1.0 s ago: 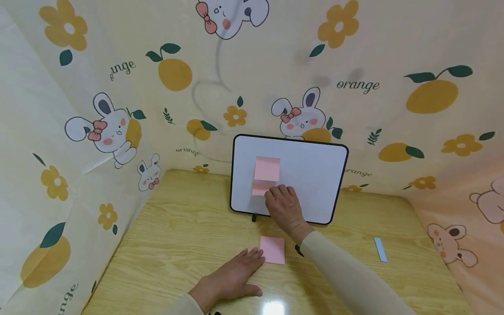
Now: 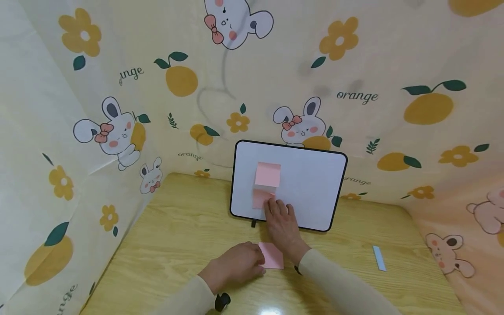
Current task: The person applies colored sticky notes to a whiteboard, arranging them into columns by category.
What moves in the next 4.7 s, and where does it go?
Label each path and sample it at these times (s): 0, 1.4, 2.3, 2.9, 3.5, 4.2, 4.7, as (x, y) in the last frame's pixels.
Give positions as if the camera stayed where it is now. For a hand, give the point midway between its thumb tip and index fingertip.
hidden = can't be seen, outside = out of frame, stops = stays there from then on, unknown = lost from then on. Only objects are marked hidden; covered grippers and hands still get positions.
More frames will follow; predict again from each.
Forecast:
left hand: (268, 266) (260, 205) (261, 201) (258, 201) (264, 200) (264, 209) (260, 220)
right hand: (272, 210) (266, 206) (277, 208) (275, 204) (271, 207) (277, 217) (281, 226)

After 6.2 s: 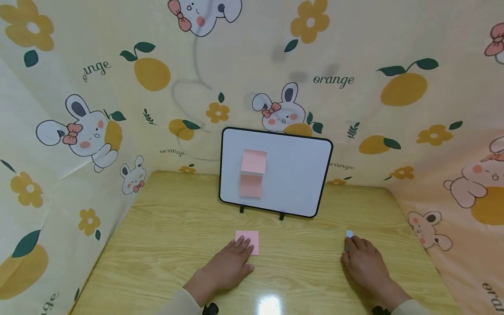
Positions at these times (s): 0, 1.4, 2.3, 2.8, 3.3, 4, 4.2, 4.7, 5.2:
pink sticky note pad: (247, 242) (240, 239) (237, 232) stops
narrow blue sticky note pad: (350, 237) (273, 241) stops
left hand: (258, 256) (248, 249) (276, 246) stops
right hand: (349, 245) (278, 246) (280, 250) (279, 249) (279, 248) (283, 243) stops

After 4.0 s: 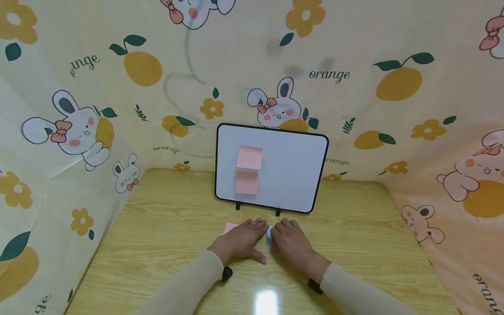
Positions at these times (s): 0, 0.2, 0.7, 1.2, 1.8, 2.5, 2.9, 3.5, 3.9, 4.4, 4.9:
narrow blue sticky note: (269, 233) (269, 232) (269, 231) (269, 231) (270, 229) (281, 205) (291, 171) (290, 158) (288, 158) (288, 163) (288, 163)
right hand: (279, 239) (281, 238) (279, 237) (279, 236) (280, 224) (289, 205) (301, 175) (299, 162) (298, 163) (293, 165) (290, 174)

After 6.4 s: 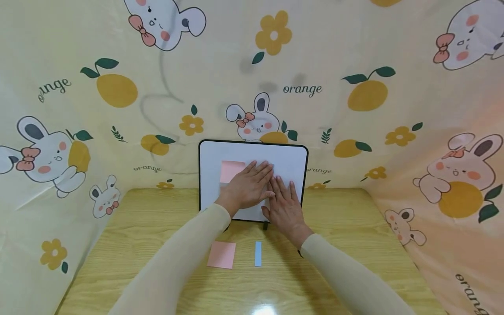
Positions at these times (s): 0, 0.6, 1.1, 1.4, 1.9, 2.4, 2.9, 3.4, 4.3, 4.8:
left hand: (278, 182) (277, 181) (276, 182) (276, 190) (276, 201) (264, 228) (260, 252) (260, 262) unknown
right hand: (271, 194) (270, 195) (270, 197) (270, 200) (273, 210) (276, 230) (266, 253) (263, 259) (262, 267) (262, 267)

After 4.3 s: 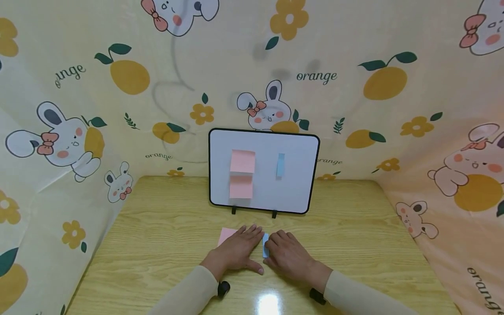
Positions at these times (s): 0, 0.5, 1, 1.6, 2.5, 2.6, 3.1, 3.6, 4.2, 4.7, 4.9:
narrow blue sticky note: (265, 244) (265, 243) (266, 243) (266, 241) (265, 239) (265, 238) (266, 237) (267, 236) (269, 231) (274, 214) (275, 212)
right hand: (270, 254) (270, 254) (270, 253) (271, 249) (273, 244) (273, 244) (273, 243) (275, 239) (279, 225) (282, 215) (284, 212)

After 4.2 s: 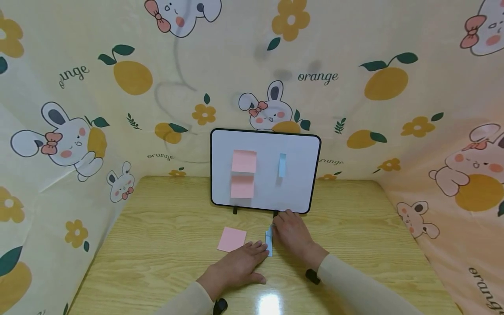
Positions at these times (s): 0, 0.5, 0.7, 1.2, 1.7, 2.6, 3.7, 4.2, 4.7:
narrow blue sticky note: (270, 231) (275, 214) (277, 212) (282, 195) (281, 185) (280, 184) (279, 188) stops
right hand: (280, 225) (283, 215) (285, 212) (291, 201) (290, 191) (288, 190) (284, 203) (284, 204) (283, 207)

